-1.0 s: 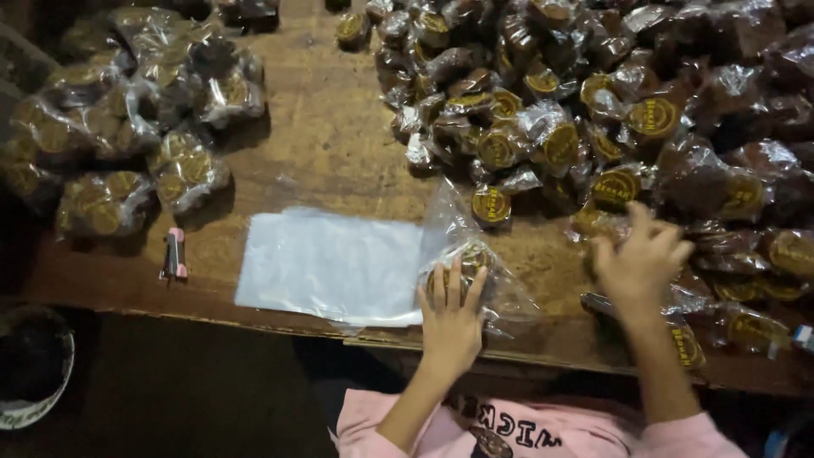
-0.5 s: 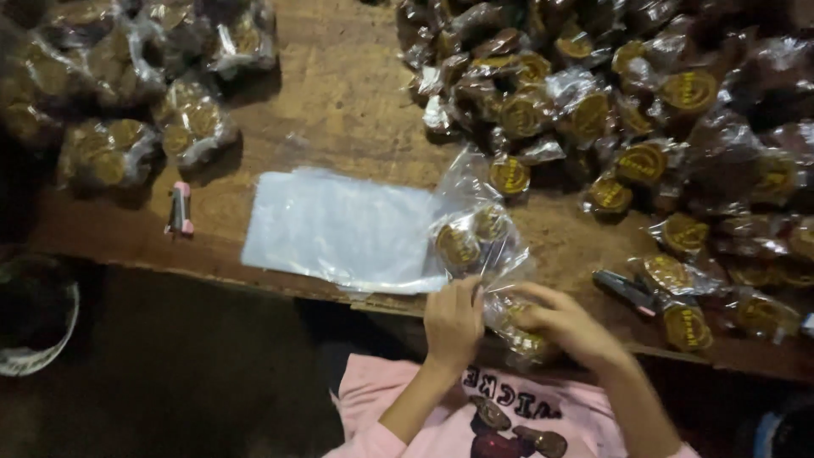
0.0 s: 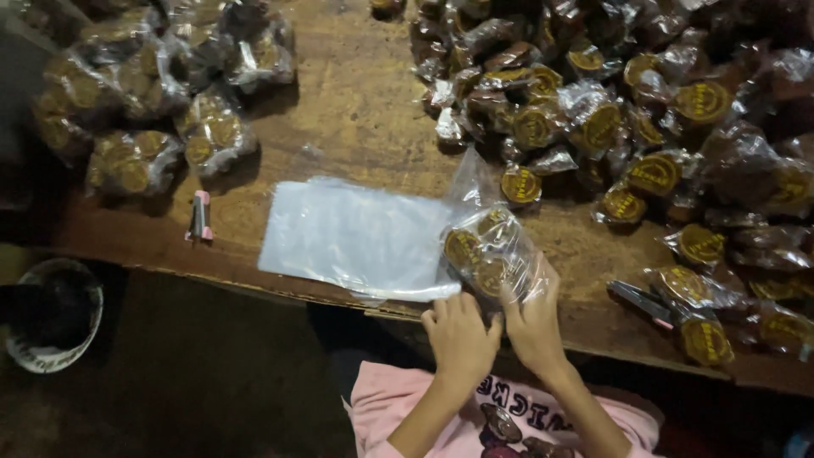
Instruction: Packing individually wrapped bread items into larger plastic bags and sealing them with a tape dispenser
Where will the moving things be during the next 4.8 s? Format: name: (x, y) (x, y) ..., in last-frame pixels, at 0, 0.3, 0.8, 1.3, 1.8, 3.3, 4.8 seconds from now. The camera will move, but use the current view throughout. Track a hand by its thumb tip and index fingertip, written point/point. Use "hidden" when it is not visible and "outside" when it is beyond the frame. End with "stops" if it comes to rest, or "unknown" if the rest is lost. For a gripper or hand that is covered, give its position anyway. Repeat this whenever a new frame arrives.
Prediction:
clear plastic bag being filled with breads: (490, 242) (485, 238) (484, 236) (497, 274) (513, 270) (475, 222) (486, 235)
wrapped bread with yellow label: (500, 275) (514, 280) (479, 222) (488, 272) (500, 271) (476, 208) (476, 208)
wrapped bread with yellow label: (621, 206) (621, 206) (621, 206) (621, 206) (621, 206) (532, 142) (610, 382)
left hand: (493, 311)/(471, 305) (486, 306)/(475, 310) (509, 338)/(503, 339) (484, 257)/(470, 257) (484, 232)/(476, 199) (510, 263)/(498, 265) (498, 301)/(502, 301)
right hand: (505, 283)/(523, 251) (509, 305)/(509, 270) (472, 249)/(470, 208) (476, 290)/(481, 238) (512, 305)/(504, 247) (534, 146)/(541, 145) (603, 365)/(571, 323)

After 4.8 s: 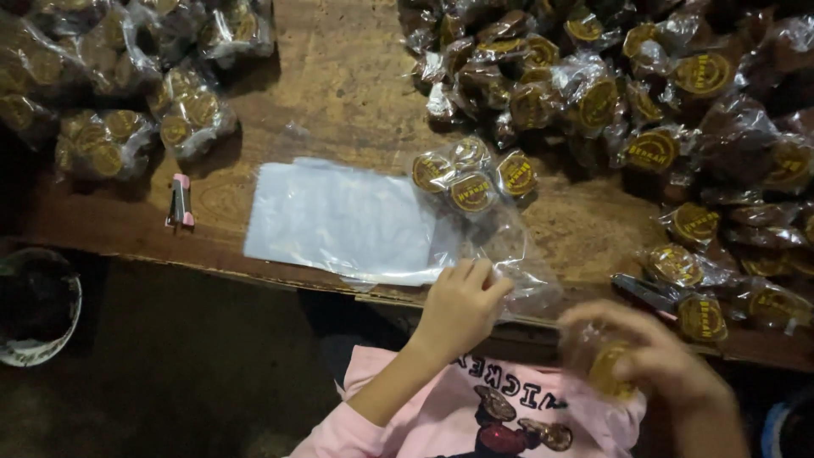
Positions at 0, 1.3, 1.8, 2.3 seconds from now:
clear plastic bag being filled with breads: (481, 219) (481, 236) (475, 231) (478, 224)
wrapped bread with yellow label: (472, 193) (474, 212) stops
wrapped bread with yellow label: (608, 366) (471, 253) (467, 249) (468, 246)
wrapped bread with yellow label: (515, 174) (515, 174) (515, 174) (536, 163)
left hand: (494, 287)/(498, 286) (472, 242)/(475, 206) (477, 245)/(486, 212) (479, 244)/(487, 211)
right hand: (600, 349)/(568, 307) (483, 273)/(501, 218) (497, 293)/(487, 244) (522, 180)/(530, 163)

